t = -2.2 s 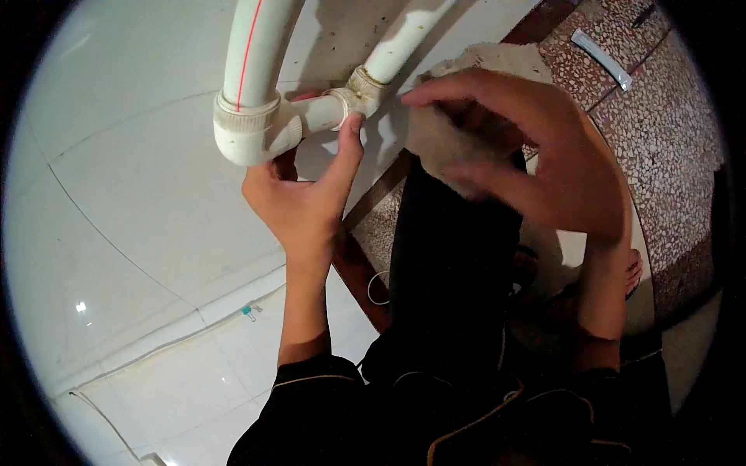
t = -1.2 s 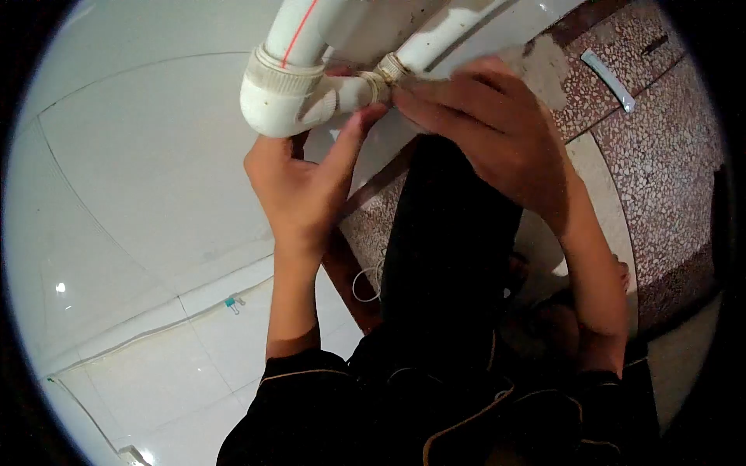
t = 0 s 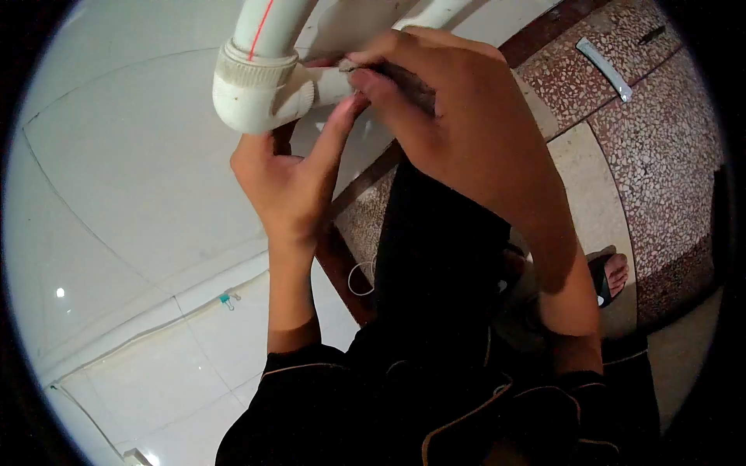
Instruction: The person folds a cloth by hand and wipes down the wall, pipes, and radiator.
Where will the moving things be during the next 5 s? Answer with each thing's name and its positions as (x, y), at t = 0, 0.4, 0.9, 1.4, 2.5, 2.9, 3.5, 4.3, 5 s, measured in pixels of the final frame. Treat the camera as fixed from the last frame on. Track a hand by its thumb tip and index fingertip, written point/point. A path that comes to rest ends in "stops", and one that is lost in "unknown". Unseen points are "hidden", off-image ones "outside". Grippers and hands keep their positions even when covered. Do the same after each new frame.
beige cleaning cloth: (530, 105) (543, 107) (537, 115) (542, 150) (552, 195) (533, 174) (382, 66) (522, 129) (417, 63)
right hand: (380, 77)/(365, 60) (398, 108)/(381, 81) (377, 63)/(377, 58) (407, 110)/(397, 102) (425, 97)/(410, 81) (384, 101)/(380, 86) (408, 76)/(416, 77) (390, 83)/(397, 80) (436, 75)/(449, 71)

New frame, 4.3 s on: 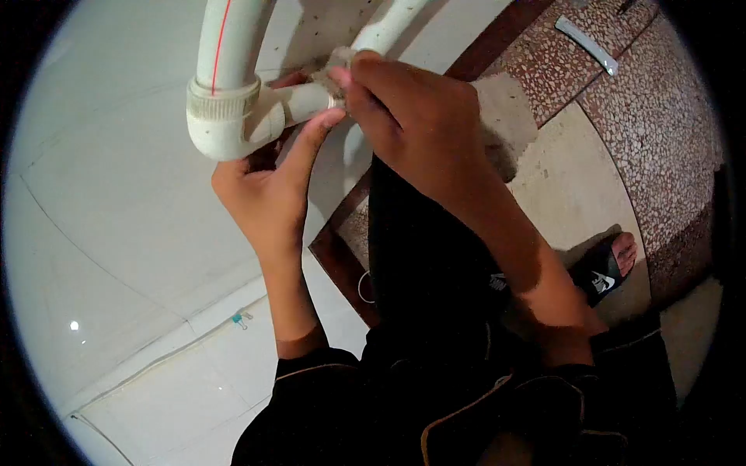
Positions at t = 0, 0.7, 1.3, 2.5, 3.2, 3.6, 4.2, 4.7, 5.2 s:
beige cleaning cloth: (504, 116) (389, 66) (356, 61) (557, 111) (530, 73) (515, 78) (535, 49) (526, 81) (432, 56)
left hand: (333, 118)/(299, 92) (338, 114)/(301, 87) (337, 114)/(298, 89) (338, 108)/(296, 85) (337, 108)/(295, 86) (337, 113)/(293, 85) (334, 110)/(288, 82) (333, 127)/(287, 92) (337, 133)/(290, 93)
right hand: (365, 89)/(372, 85) (410, 75)/(423, 69) (377, 71)/(383, 55) (407, 66)/(417, 57) (399, 84)/(400, 57) outside/(533, 0) outside (408, 33)/(423, 31) (422, 7)/(429, 6)

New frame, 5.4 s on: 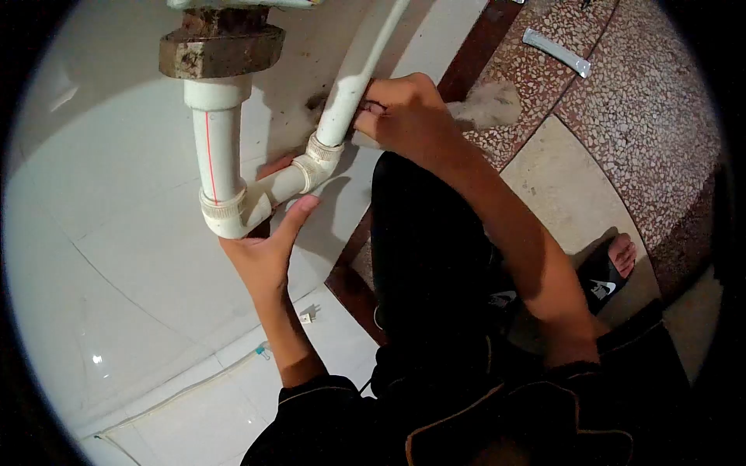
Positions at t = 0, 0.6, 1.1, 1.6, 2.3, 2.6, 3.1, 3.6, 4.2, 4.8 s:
beige cleaning cloth: (480, 110) (492, 110) (484, 70) (400, 81) (343, 118) (476, 62) (283, 85) (362, 108) (363, 107) (378, 114)
left hand: (316, 199)/(277, 169) (315, 193)/(283, 164) (315, 187)/(284, 164) (313, 186)/(280, 163) (311, 186)/(281, 164) (311, 185)/(282, 164) (309, 188)/(287, 174) (310, 183)/(290, 169) (307, 182)/(297, 178) (306, 186)/(291, 178)
right hand: (360, 108)/(366, 99) (330, 52)/(334, 39) (361, 72)/(371, 62) (374, 4)/outside (335, 51)/(340, 46) (316, 99)/(314, 92) (322, 62)/(310, 53) (311, 81)/(307, 71) (318, 68)/(300, 65) (325, 75)/(315, 62)

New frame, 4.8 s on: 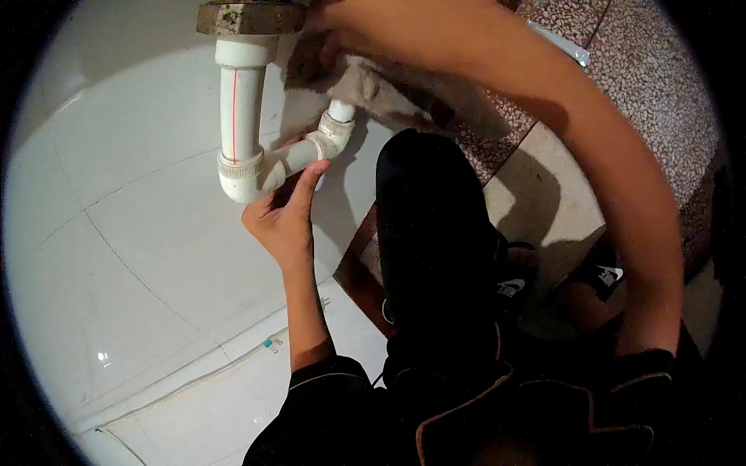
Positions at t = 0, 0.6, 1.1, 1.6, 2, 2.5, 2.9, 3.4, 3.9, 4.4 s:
beige cleaning cloth: (385, 93) (453, 39) (532, 15) (556, 36) (530, 70) (501, 40) (514, 4) outside outside outside
left hand: (316, 166)/(302, 160) (318, 166)/(303, 158) (379, 191)/(342, 181) (557, 82)/(531, 44) (490, 34)/(477, 31) (536, 150)/(532, 97) (287, 73)/(253, 55) (270, 83)/(251, 83) (264, 87)/(252, 90) (273, 79)/(256, 87)
right hand: (335, 58)/(325, 47) outside outside outside (535, 16)/(522, 10) (521, 35)/(539, 34) (453, 9)/outside (469, 17)/outside outside outside

